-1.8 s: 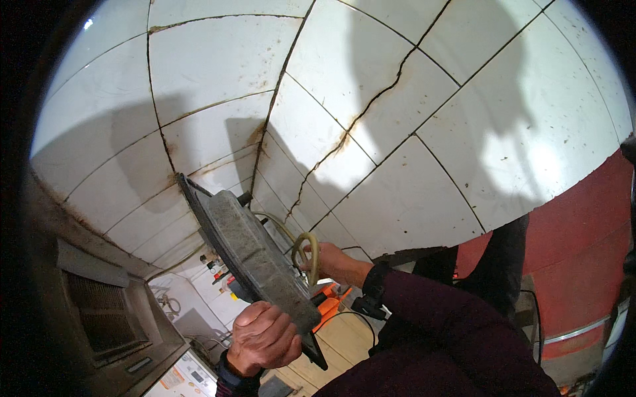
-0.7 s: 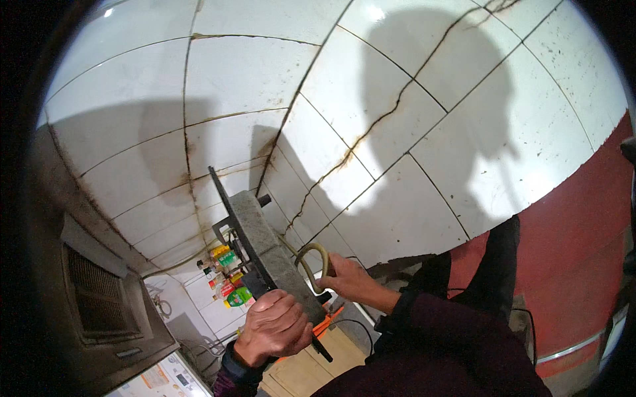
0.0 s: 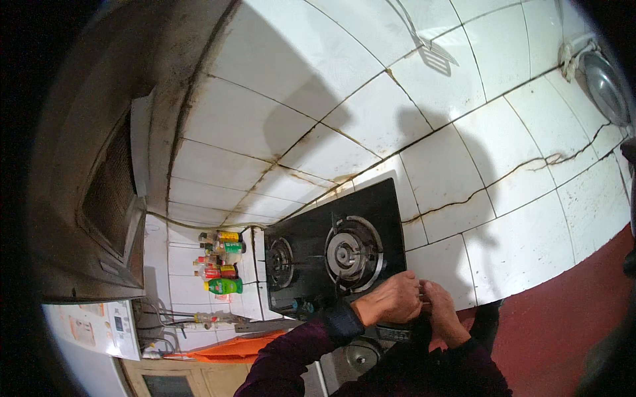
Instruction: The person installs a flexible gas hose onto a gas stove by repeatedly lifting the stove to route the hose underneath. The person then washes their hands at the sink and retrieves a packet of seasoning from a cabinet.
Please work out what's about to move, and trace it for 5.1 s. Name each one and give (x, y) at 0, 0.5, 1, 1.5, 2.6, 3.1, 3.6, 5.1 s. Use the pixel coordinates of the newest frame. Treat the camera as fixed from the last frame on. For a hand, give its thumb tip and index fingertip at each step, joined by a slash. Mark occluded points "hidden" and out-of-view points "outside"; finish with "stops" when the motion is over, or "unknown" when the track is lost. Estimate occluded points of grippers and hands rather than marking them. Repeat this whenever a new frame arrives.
left hand: (417, 305)/(410, 304) (424, 298)/(412, 298) (431, 304)/(438, 284) (436, 313)/(472, 304) (422, 352)/(435, 346) (391, 350)/(404, 345) (398, 353)/(405, 338) unknown
right hand: (428, 285)/(418, 283) (448, 288)/(444, 283) (492, 275)/(483, 268) unknown

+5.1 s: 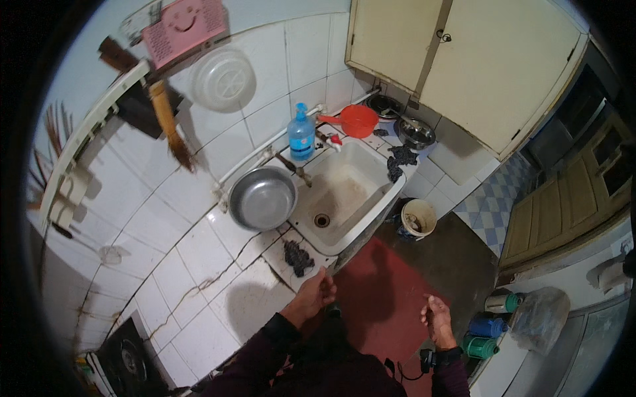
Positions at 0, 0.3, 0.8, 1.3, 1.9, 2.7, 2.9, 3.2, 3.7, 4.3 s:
left hand: (320, 268)/(332, 280) (323, 216)/(343, 219) (312, 201)/(331, 195) (321, 191)/(341, 179) (317, 193)/(337, 181) (329, 185)/(339, 176) (350, 175)/(349, 174) (345, 166)/(341, 166) (353, 173)/(347, 171) (344, 167)/(344, 169)
right hand: (430, 296)/(424, 297) (421, 252)/(419, 251) (390, 188)/(384, 190) (379, 172)/(373, 178) (373, 172)/(371, 173) (342, 160)/(338, 151) (338, 157)/(337, 150) (341, 156)/(336, 151) (344, 164)/(339, 161) (336, 155)/(333, 165)

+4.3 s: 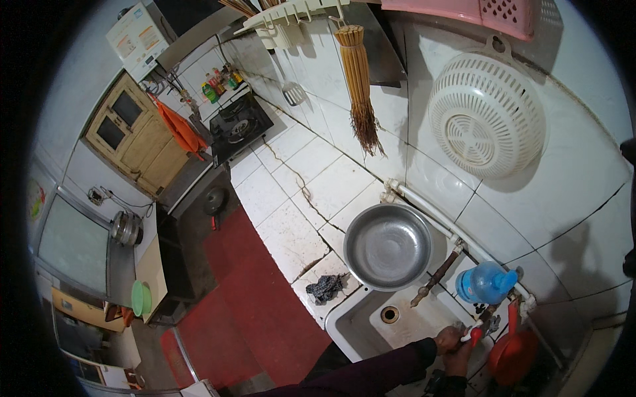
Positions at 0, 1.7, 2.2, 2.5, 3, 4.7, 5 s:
round metal basin: (388, 247) (388, 247) (388, 247) (388, 246) (364, 230) (359, 227) (359, 227)
left hand: (464, 338)/(464, 337) (456, 330)/(463, 320) (390, 299)/(398, 303) (374, 277)/(383, 282) (358, 273)/(356, 271) (445, 324)/(449, 324) (469, 291)/(479, 294)
right hand: (473, 330)/(461, 327) (458, 332)/(452, 330) (452, 335)/(452, 331) (465, 333)/(467, 326) (459, 330)/(461, 325) (472, 348)/(471, 350) (522, 288)/(524, 278)

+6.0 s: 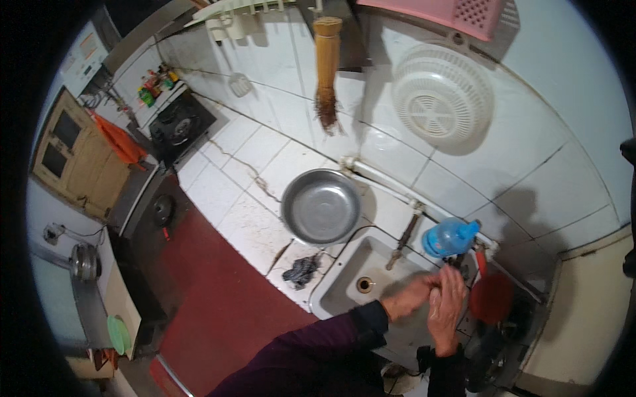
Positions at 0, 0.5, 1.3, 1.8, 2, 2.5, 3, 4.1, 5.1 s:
left hand: (442, 287)/(452, 282) (418, 305)/(435, 311) (438, 337)/(447, 328) (444, 326)/(453, 316) (438, 316)/(447, 307) (438, 331)/(449, 324) (427, 320)/(425, 316) (409, 296)/(425, 302) (429, 297)/(433, 294)
right hand: (435, 292)/(443, 274) (419, 309)/(424, 299) (447, 324)/(437, 323) (440, 331)/(445, 310) (432, 317)/(443, 310) (445, 313)/(435, 306) (455, 323)/(430, 299) (400, 312)/(402, 308) (438, 292)/(447, 291)

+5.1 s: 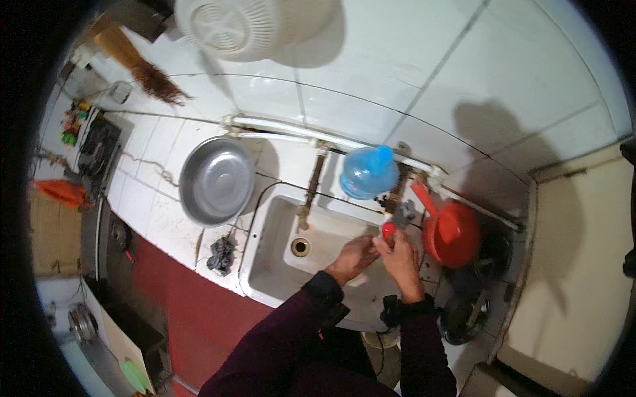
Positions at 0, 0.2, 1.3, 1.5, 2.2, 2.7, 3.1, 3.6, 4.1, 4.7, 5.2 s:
left hand: (373, 248)/(379, 242) (381, 251)/(384, 240) (385, 258)/(386, 252) (380, 253)/(384, 240) (378, 252)/(377, 240) (378, 244)/(380, 238) (389, 262)/(392, 252) (377, 241)/(380, 241) (380, 235)/(381, 232) (372, 242)/(373, 231) (368, 240)/(385, 246)
right hand: (378, 241)/(391, 237) (383, 239)/(395, 235) (389, 235)/(382, 236) (380, 231)/(369, 234) (372, 243)/(368, 245) (379, 241)/(375, 236) (370, 241)/(363, 240) (364, 246)/(369, 241) (386, 232)/(372, 234) (367, 247)/(360, 250) (370, 237)/(375, 234)

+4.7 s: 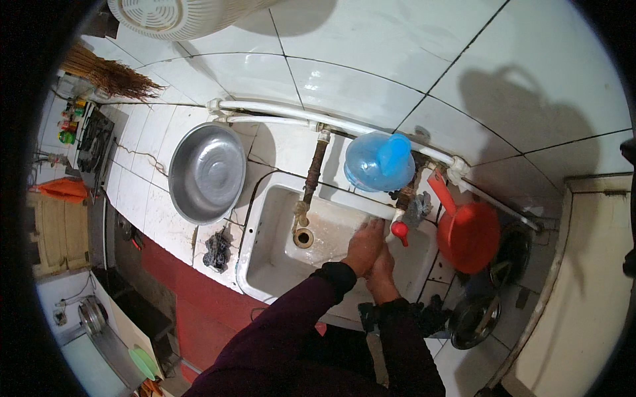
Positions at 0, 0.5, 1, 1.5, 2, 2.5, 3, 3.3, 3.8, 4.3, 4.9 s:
red faucet handle: (399, 230) (399, 230) (399, 230) (399, 230) (399, 230) (399, 230) (399, 230) (399, 230) (399, 230) (407, 224) (417, 215)
left hand: (381, 235)/(382, 223) (377, 232)/(395, 239) (391, 234)/(391, 226) (397, 248)/(397, 230) (386, 245)/(386, 233) (389, 244)/(386, 230) (390, 244)/(387, 228) (393, 240)/(390, 222) (336, 246)/(334, 226) (216, 206)/(231, 205) (190, 279)/(194, 270)
right hand: (376, 240)/(368, 242) (379, 229)/(384, 226) (393, 223)/(386, 222) (397, 224)/(385, 223) (391, 240)/(373, 232) (385, 226)/(385, 224) (394, 225)/(382, 223) (393, 241)/(376, 237) (393, 239)/(397, 231) (399, 224)/(410, 230) (356, 300)/(364, 290)

